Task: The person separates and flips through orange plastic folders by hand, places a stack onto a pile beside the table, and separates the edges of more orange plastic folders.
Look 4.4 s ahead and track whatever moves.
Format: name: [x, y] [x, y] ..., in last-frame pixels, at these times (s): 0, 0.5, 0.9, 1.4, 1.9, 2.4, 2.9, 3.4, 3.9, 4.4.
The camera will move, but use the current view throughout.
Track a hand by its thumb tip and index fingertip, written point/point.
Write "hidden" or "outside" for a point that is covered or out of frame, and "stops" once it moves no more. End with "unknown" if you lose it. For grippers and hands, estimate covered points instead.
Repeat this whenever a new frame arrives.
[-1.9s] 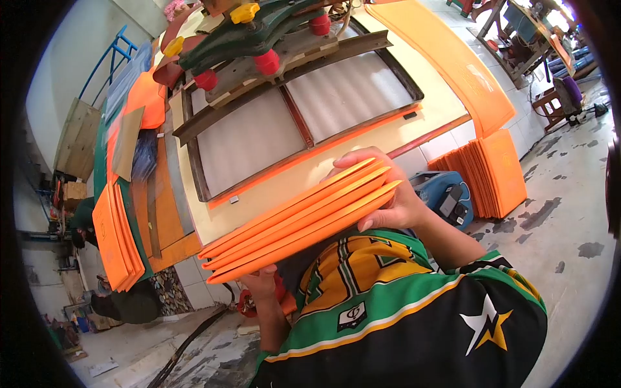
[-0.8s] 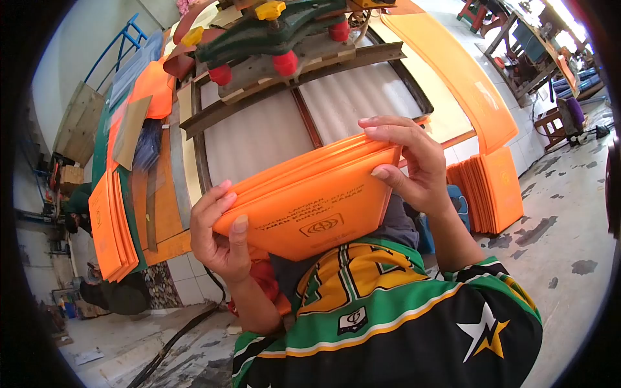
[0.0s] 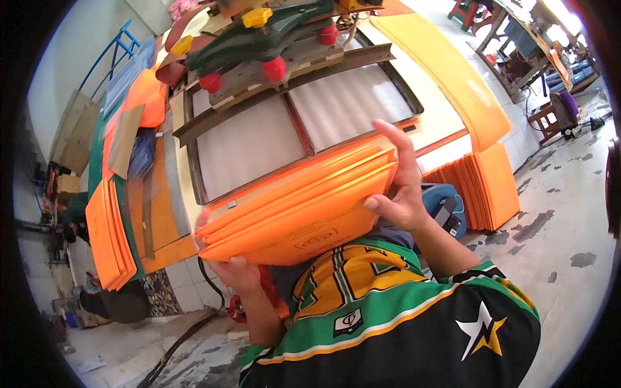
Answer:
stack of orange plastic folders: [301, 209] [303, 218] [307, 204] [300, 208] [301, 210] [292, 194] [303, 222] [325, 259] [310, 233] [293, 193]
left hand: [234, 262]/[199, 222] [250, 267]/[227, 239] [245, 246]/[225, 223] [243, 258]/[224, 227] [246, 258]/[217, 229] [241, 218]/[224, 199] [251, 255]/[222, 236] [269, 283]/[251, 262] [255, 269]/[229, 247] [245, 217]/[220, 198]
right hand: [366, 204]/[373, 134] [362, 222]/[360, 169] [356, 204]/[352, 156] [402, 100]/[395, 91] [347, 108]/[350, 104] [353, 107]/[357, 103] [412, 95]/[413, 98] [428, 99]/[429, 104] [422, 100]/[427, 100] [415, 99]/[420, 95]

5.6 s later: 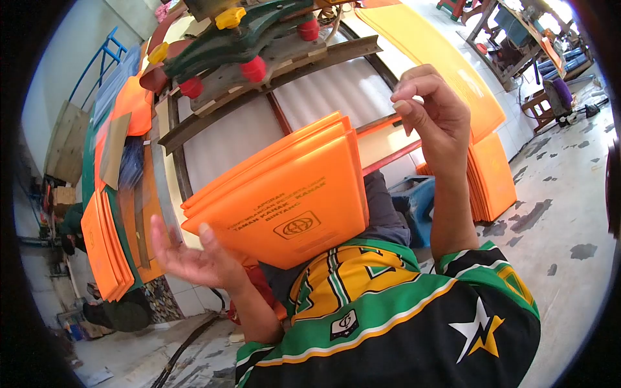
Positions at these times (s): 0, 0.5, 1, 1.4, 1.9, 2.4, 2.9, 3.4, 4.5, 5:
stack of orange plastic folders: [286, 194] [293, 181] [288, 182] [289, 184] [288, 185] [289, 184] [287, 185] [287, 188] hidden [287, 187]
left hand: [205, 226]/[164, 218] [289, 189]/[267, 161] [291, 186]/[269, 162] [292, 186]/[271, 164] [294, 200]/[272, 182] unknown
right hand: [396, 102]/[396, 93] [357, 120]/[354, 109] [343, 123]/[341, 116] [342, 132]/[344, 125] [361, 121]/[363, 115] [360, 133]/[362, 131] [362, 125]/[363, 119] [353, 132]/[355, 130] [367, 111]/[371, 106] [338, 95]/[344, 90]

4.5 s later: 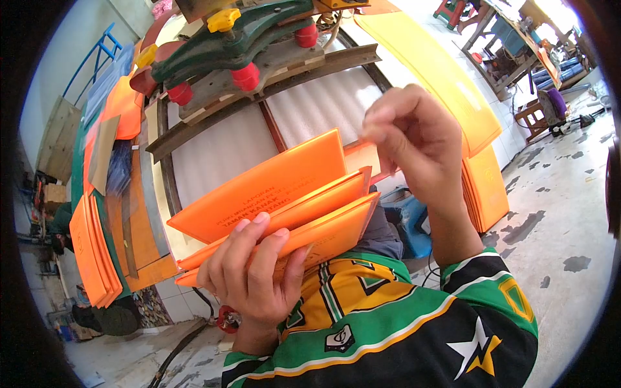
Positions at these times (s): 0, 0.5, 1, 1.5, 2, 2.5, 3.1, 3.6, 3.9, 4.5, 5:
stack of orange plastic folders: hidden [280, 209] [280, 210] [282, 217] [299, 254] [302, 260] [302, 256] [303, 254] [285, 238] [239, 239] [254, 231]
right hand: [369, 131]/[373, 126] [337, 112]/[345, 106] [331, 123]/[336, 119] [354, 154]/[356, 146] [380, 175]/[386, 163] [379, 205]/[385, 194] [384, 210]/[389, 201] [379, 207]/[388, 199] [434, 110]/[436, 107] [344, 98]/[344, 94] [185, 203]/[185, 191]

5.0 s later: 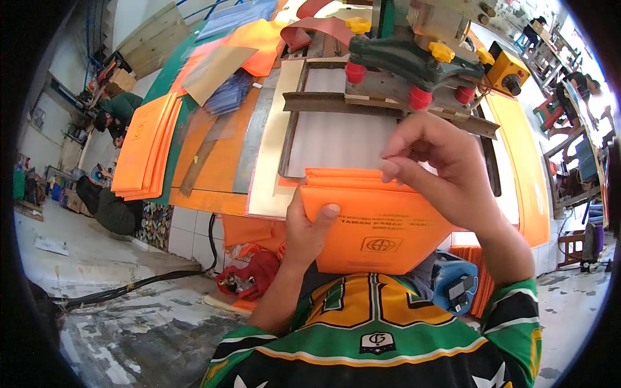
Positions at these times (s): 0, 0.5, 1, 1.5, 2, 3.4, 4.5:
stack of orange plastic folders: [376, 218] [379, 220] [373, 218] [376, 217] [379, 220] [378, 219] [376, 239]
left hand: [335, 205]/[326, 178] [347, 204]/[331, 181] [345, 203]/[329, 184] [348, 207]/[330, 182] [348, 209]/[331, 186] [351, 223]/[329, 195] [360, 272]/[332, 225]
right hand: [390, 165]/[395, 157] [320, 176]/[324, 167] [324, 178]/[327, 171] [328, 168]/[336, 165] [330, 176]/[335, 170] [339, 171]/[347, 169] [354, 221]/[352, 219]

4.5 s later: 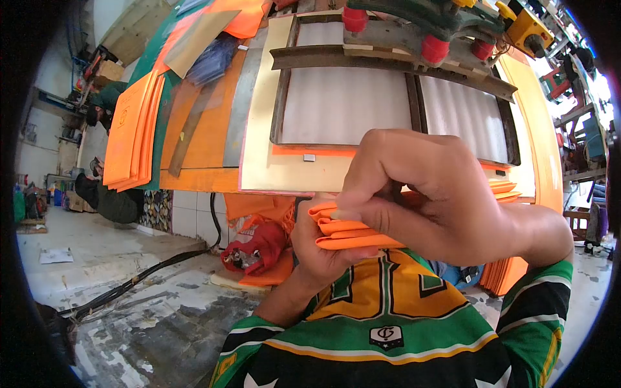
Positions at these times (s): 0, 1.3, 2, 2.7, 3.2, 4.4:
stack of orange plastic folders: [393, 221] [392, 226] [394, 226] [394, 223] [393, 189] [387, 182]
left hand: [373, 259]/[337, 200] [375, 261]/[335, 202] [375, 264]/[341, 206] [377, 259]/[338, 201] [329, 207]/[306, 169] [309, 175]/[292, 144]
right hand: [366, 202]/[363, 201] [363, 211]/[362, 210] [369, 196]/[368, 195] [372, 196]/[372, 196] [574, 110]/[572, 101] [532, 154]/[531, 155]

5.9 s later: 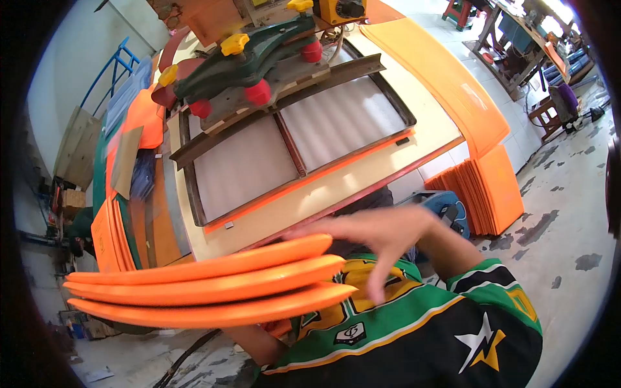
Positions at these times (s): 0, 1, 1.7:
stack of orange plastic folders: [213, 286] [288, 260] [280, 252]
left hand: [165, 309]/[158, 270] [318, 334]/[335, 308] [245, 283]/[211, 247]
right hand: [372, 304]/[300, 242] [367, 272]/[341, 221] [328, 253]/[309, 206]

